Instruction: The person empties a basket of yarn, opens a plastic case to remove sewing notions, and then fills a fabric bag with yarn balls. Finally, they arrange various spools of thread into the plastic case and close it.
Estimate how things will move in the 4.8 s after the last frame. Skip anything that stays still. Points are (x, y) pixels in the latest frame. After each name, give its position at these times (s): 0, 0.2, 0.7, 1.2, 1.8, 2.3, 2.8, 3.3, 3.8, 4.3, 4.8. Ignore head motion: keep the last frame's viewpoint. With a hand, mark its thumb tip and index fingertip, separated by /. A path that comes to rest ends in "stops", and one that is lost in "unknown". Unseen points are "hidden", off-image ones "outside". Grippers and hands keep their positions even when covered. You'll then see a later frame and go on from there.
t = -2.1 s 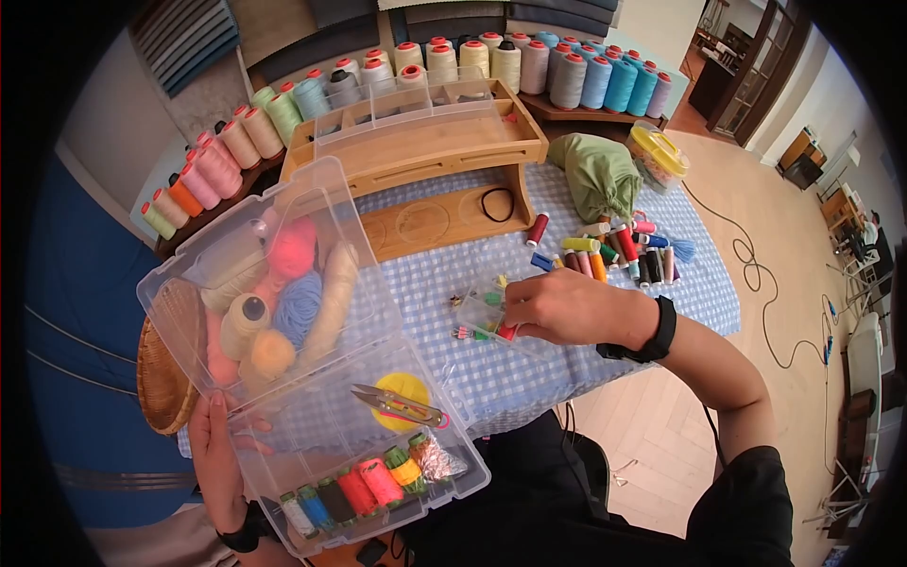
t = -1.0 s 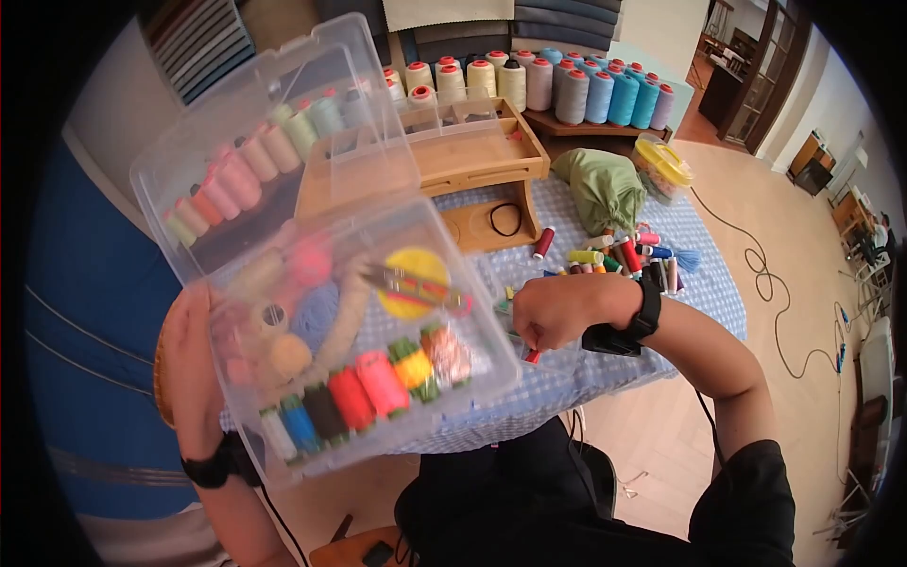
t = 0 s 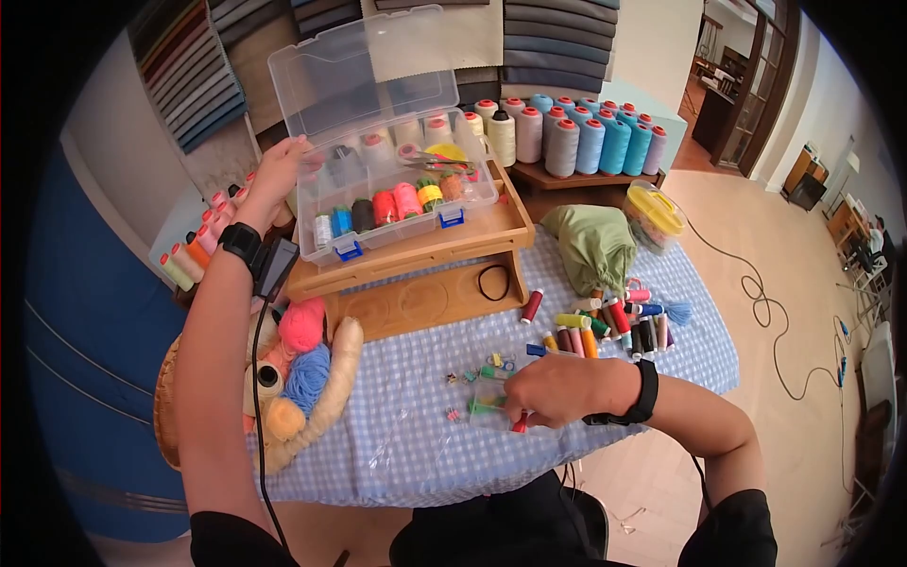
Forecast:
large clear plastic case with blue latches: (390, 177) (401, 184) (409, 197) stops
small clear plastic box with one blue latch: (503, 390) (503, 388) (501, 388) (501, 387) (502, 390) (509, 379) (492, 361) (475, 326) (479, 319) (476, 316) (466, 307)
small red sewing notion: (520, 425) (521, 425) (522, 424) (526, 421) (517, 419) (513, 414) (490, 380) (487, 343) (488, 336) (478, 333) (473, 324)
left hand: (300, 134)/(311, 146) (320, 135)/(330, 144) (316, 141)/(330, 148) (319, 146)/(312, 154) (472, 433)/(468, 415) (473, 429)/(470, 431) (456, 404)/(454, 403) (444, 383)/(443, 384) (452, 376)/(450, 376) (452, 360)/(447, 363) (452, 355)/(445, 360)
right hand: (534, 420)/(527, 419) (533, 420)/(529, 417) (533, 423)/(530, 419) (536, 415)/(532, 413) (530, 408)/(529, 407) (532, 423)/(532, 412) (515, 386)/(516, 365) (476, 352)/(495, 352) (482, 342)/(498, 344) (487, 339)/(501, 342) (488, 341)/(481, 331)

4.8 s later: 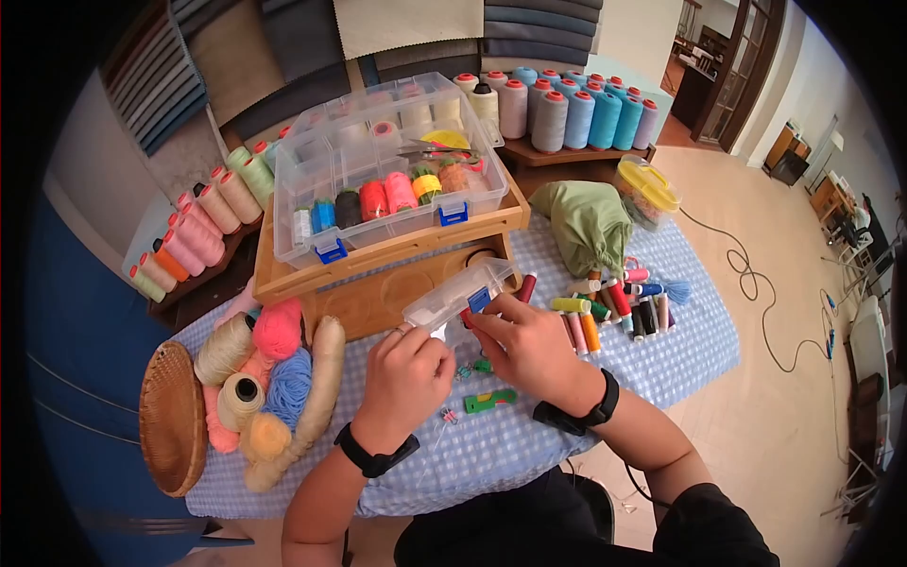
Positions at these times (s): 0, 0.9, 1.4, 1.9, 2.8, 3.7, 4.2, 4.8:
small clear plastic box with one blue latch: (456, 298) (455, 301) (443, 298) (465, 313) (452, 310) (458, 315) (464, 320) (468, 330)
small red sewing notion: (468, 319) (465, 319) (495, 309) (485, 315) (468, 325) stops
left hand: (444, 352)/(438, 359) (450, 354)/(441, 367) (437, 350)/(429, 357) (443, 352)/(431, 353) (411, 313)/(422, 311) (419, 323)/(421, 319) (427, 328)/(421, 317) (502, 461)/(482, 465)
right hand: (483, 334)/(475, 324) (473, 330)/(478, 325) (504, 309)/(513, 309) (492, 299)/(495, 275) (495, 292)/(491, 303) (496, 302)/(500, 305) (493, 296)/(494, 303) (496, 302)/(510, 292)

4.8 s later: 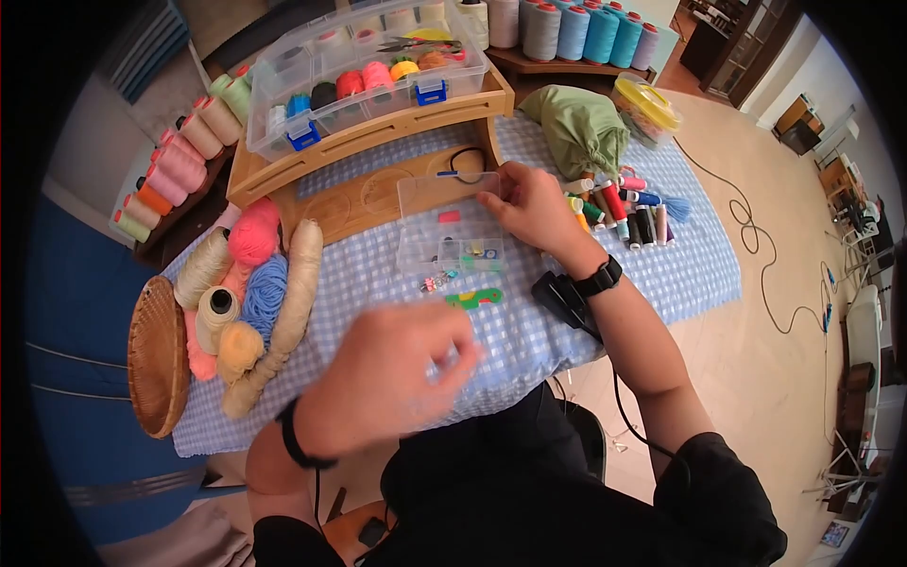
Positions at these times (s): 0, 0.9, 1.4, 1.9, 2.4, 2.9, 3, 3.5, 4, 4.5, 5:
small clear plastic box with one blue latch: (451, 227) (444, 230) (452, 222) (465, 194) (441, 230) (435, 225) (436, 224) (428, 232) (428, 221) (454, 176) (446, 175)
small blue and pink trinket: hidden hidden (503, 447) (403, 270) hidden hidden hidden (402, 272) stops
left hand: (479, 356)/(456, 359) (480, 431)/(477, 425) (509, 457)/(515, 450) (387, 301)/(393, 257) (399, 247)/(409, 231) (392, 239)/(401, 211) (390, 239)/(401, 210) (370, 238)/(396, 211) (391, 243)/(389, 198) (376, 233)/(374, 196) (376, 236)/(380, 204)
right hand: (481, 196)/(497, 188) (479, 210)/(492, 201) (483, 188)/(482, 190) (507, 161)/(501, 167) (473, 196)/(471, 198) (472, 198)/(464, 196) (474, 193)/(464, 189) (488, 192)/(458, 187) (470, 233)/(458, 187) (479, 198)/(495, 161) (481, 194)/(502, 161)

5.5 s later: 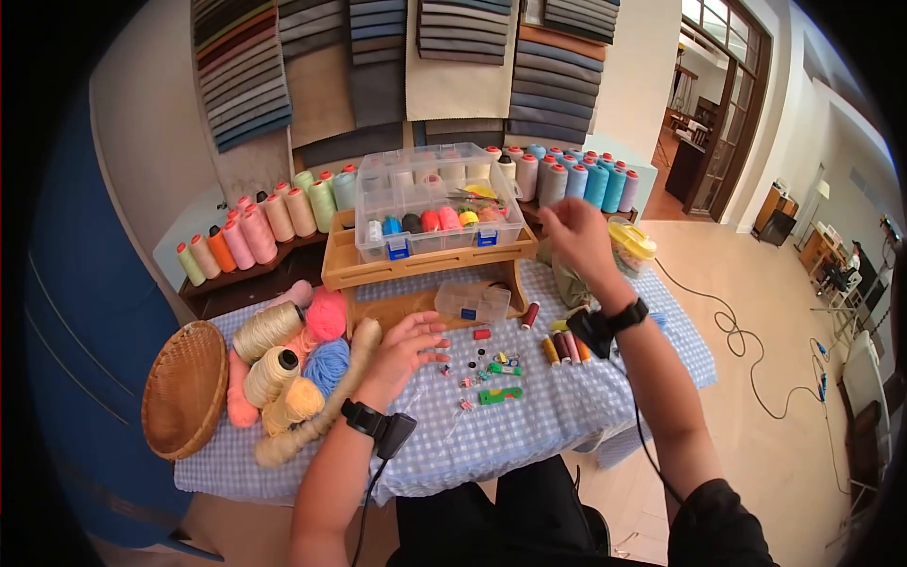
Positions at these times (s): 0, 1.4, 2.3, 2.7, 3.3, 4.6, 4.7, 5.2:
large clear plastic case with blue latches: (439, 207) (527, 211) (462, 393) (442, 419) (423, 415) (374, 389) (381, 389) (404, 393)
wrapped pack of colorful thread spools: (435, 221) (435, 221) (435, 221) (499, 416) (489, 387) (464, 343) stops
round yellow needle case: (479, 194) (479, 194) (479, 194) (479, 194) (479, 194) (479, 194) (479, 194) (449, 412)
left hand: (433, 335)/(437, 316) (351, 265)/(426, 241) (420, 501)/(404, 403) (418, 521)/(388, 436) (400, 507)/(373, 432) (345, 486)/(313, 411) (357, 485)/(322, 410) (376, 484)/(346, 413)
right hand: (539, 211)/(548, 217) (615, 196)/(609, 204) (531, 305)/(534, 281) (492, 348)/(495, 335) (498, 307)/(495, 313) (508, 331)/(499, 303) (483, 368)/(461, 343) (465, 405)/(443, 385)

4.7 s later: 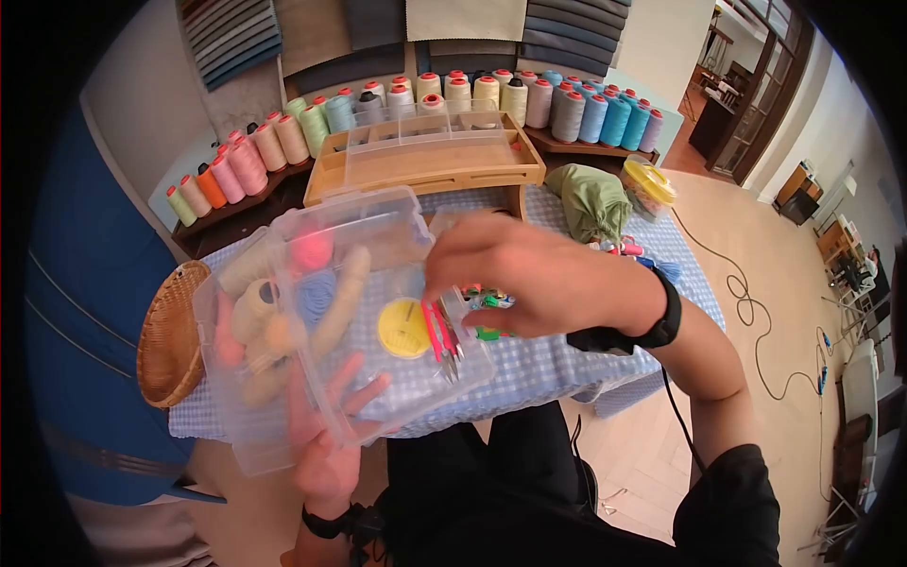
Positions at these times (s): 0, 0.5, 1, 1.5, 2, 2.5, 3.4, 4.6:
large clear plastic case with blue latches: (361, 323) (384, 328) (349, 318) (384, 317) (389, 325) (396, 333) (408, 345) (374, 331)
round yellow needle case: (405, 327) (434, 353) (528, 273) hidden hidden hidden (542, 319) (542, 319)
pink thread snips: (438, 333) (438, 333) (438, 333) (438, 333) (438, 333) (474, 374) (494, 333) hidden
gold metal thread snips: (448, 326) (448, 326) (448, 326) (448, 326) hidden hidden (515, 330) hidden
left hand: (321, 434)/(295, 347) (342, 432)/(322, 350) (323, 421)/(294, 347) (344, 416)/(321, 339) (336, 416)/(330, 340) (331, 420)/(338, 342) (334, 435)/(350, 353) (289, 439)/(298, 348)
right hand: (467, 305)/(440, 275) (449, 345)/(426, 321) (533, 259)/(538, 259) (492, 313)/(474, 304) (492, 356)/(481, 341) (505, 364)/(493, 353) (528, 326)/(515, 321) (502, 294)/(489, 303)

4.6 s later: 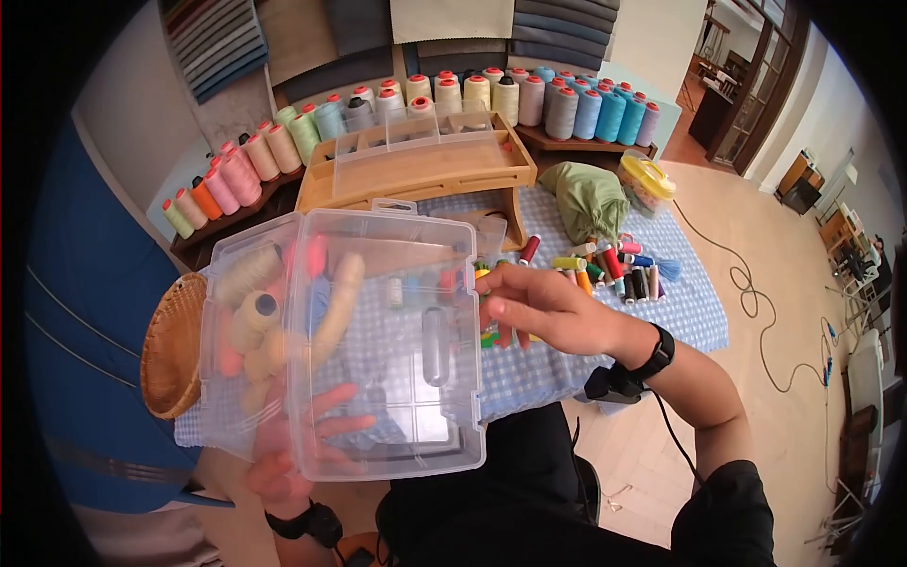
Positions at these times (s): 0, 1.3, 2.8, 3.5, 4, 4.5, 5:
large clear plastic case with blue latches: (366, 343) (407, 184) (399, 153) (401, 141) (414, 138) stops
left hand: (285, 452)/(293, 361) (257, 168)/(313, 177) (311, 128)/(302, 116) (347, 134)/(335, 122) (348, 140)/(338, 99) (508, 372)/(537, 334) (504, 345)/(524, 320)
right hand: (489, 305)/(478, 312) (541, 105)/(544, 114) (488, 138)/(489, 124) (472, 129)/(493, 122) (587, 127)/(591, 137) (672, 278)/(676, 255) (624, 232)/(634, 234)

